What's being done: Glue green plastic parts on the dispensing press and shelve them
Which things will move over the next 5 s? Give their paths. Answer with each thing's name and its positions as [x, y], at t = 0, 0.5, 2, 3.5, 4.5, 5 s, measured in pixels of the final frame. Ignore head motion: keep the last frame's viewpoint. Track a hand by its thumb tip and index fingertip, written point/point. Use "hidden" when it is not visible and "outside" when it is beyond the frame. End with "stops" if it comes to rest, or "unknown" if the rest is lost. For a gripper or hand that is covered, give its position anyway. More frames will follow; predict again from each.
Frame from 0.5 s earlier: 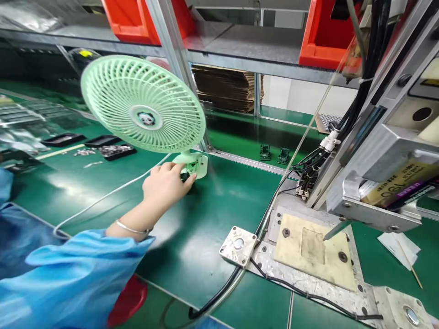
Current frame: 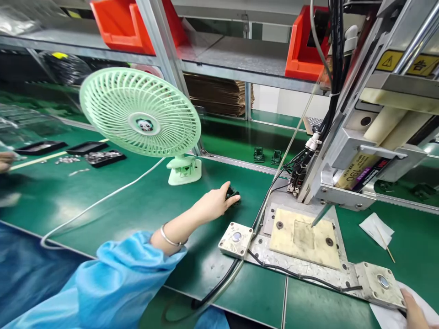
green plastic part: [232, 194] [228, 199] [306, 229] stops
white wiping tissue: hidden [398, 317] [389, 306] hidden hidden [389, 301]
left hand: [238, 196]/[229, 184] [239, 199]/[232, 195] [250, 223]/[245, 214] [243, 230]/[244, 230] [243, 228]/[243, 227] [245, 225]/[242, 225]

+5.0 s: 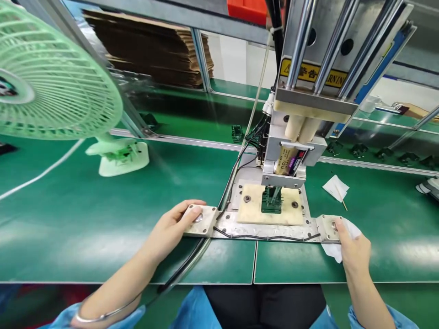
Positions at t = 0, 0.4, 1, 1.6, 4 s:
green plastic part: [272, 200] [272, 200] [272, 200] [272, 200] [282, 297]
white wiping tissue: [340, 241] [341, 242] [342, 242] [341, 244] outside
left hand: [205, 207]/[206, 208] [206, 206]/[206, 208] [208, 206]/[207, 208] [252, 209]/[244, 180] outside/[273, 271]
right hand: [335, 220]/[337, 227] [335, 220]/[337, 227] [336, 220]/[338, 226] [336, 222]/[338, 231] outside

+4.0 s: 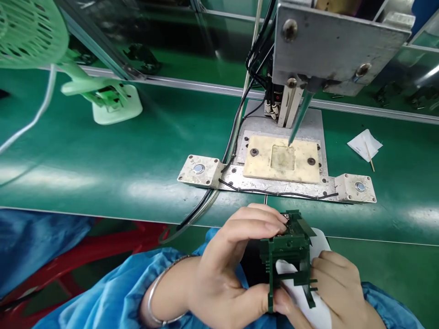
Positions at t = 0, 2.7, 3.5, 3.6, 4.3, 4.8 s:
green plastic part: [144, 59] [199, 126] [281, 156] [282, 151] [281, 154] [281, 154]
white wiping tissue: [305, 285] hidden [356, 213] [356, 213] [352, 207] [353, 204]
left hand: [293, 318]/[279, 236] [198, 128]/[194, 120] [289, 158]/[280, 144] [289, 158]/[281, 140] unknown

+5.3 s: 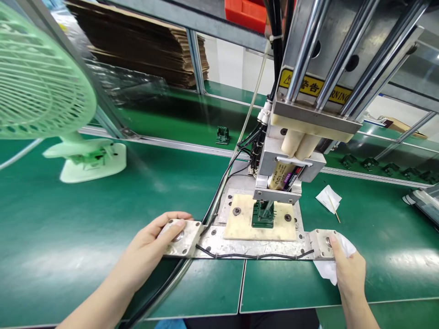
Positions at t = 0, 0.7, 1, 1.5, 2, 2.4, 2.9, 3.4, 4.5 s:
green plastic part: [263, 215] [263, 215] [263, 215] [263, 215] [263, 215] [263, 215] [263, 215] [263, 215] [262, 238]
left hand: [188, 218]/[189, 219] [188, 218]/[188, 219] [188, 218]/[189, 219] [188, 218]/[188, 219] [187, 219]/[188, 219] [189, 218]/[188, 219] [190, 219]/[189, 219] [193, 217]/[190, 219] [274, 224]/[264, 220]

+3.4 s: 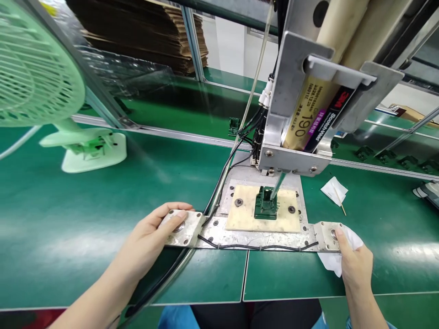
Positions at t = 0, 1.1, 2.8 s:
green plastic part: [266, 204] [264, 230] [257, 324]
white wiping tissue: [338, 253] [339, 252] outside
left hand: [194, 208]/[191, 210] [277, 217]/[267, 212] outside/[244, 294]
right hand: [335, 228]/[336, 235] [335, 231]/[335, 234] outside/[303, 322]

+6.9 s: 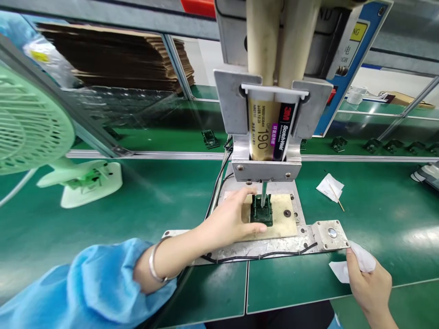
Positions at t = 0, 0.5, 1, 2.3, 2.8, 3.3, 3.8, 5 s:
white wiping tissue: [350, 263] [340, 248] [343, 246] stops
left hand: [265, 228]/[256, 193] [191, 230]/[190, 224] [187, 233]/[185, 226] [184, 235]/[187, 228] [185, 234]/[187, 229] [188, 231]/[186, 228] [188, 232]/[186, 228] [251, 238]/[239, 191]
right hand: [350, 251]/[348, 251] [329, 225]/[334, 227] [335, 225]/[339, 227] stops

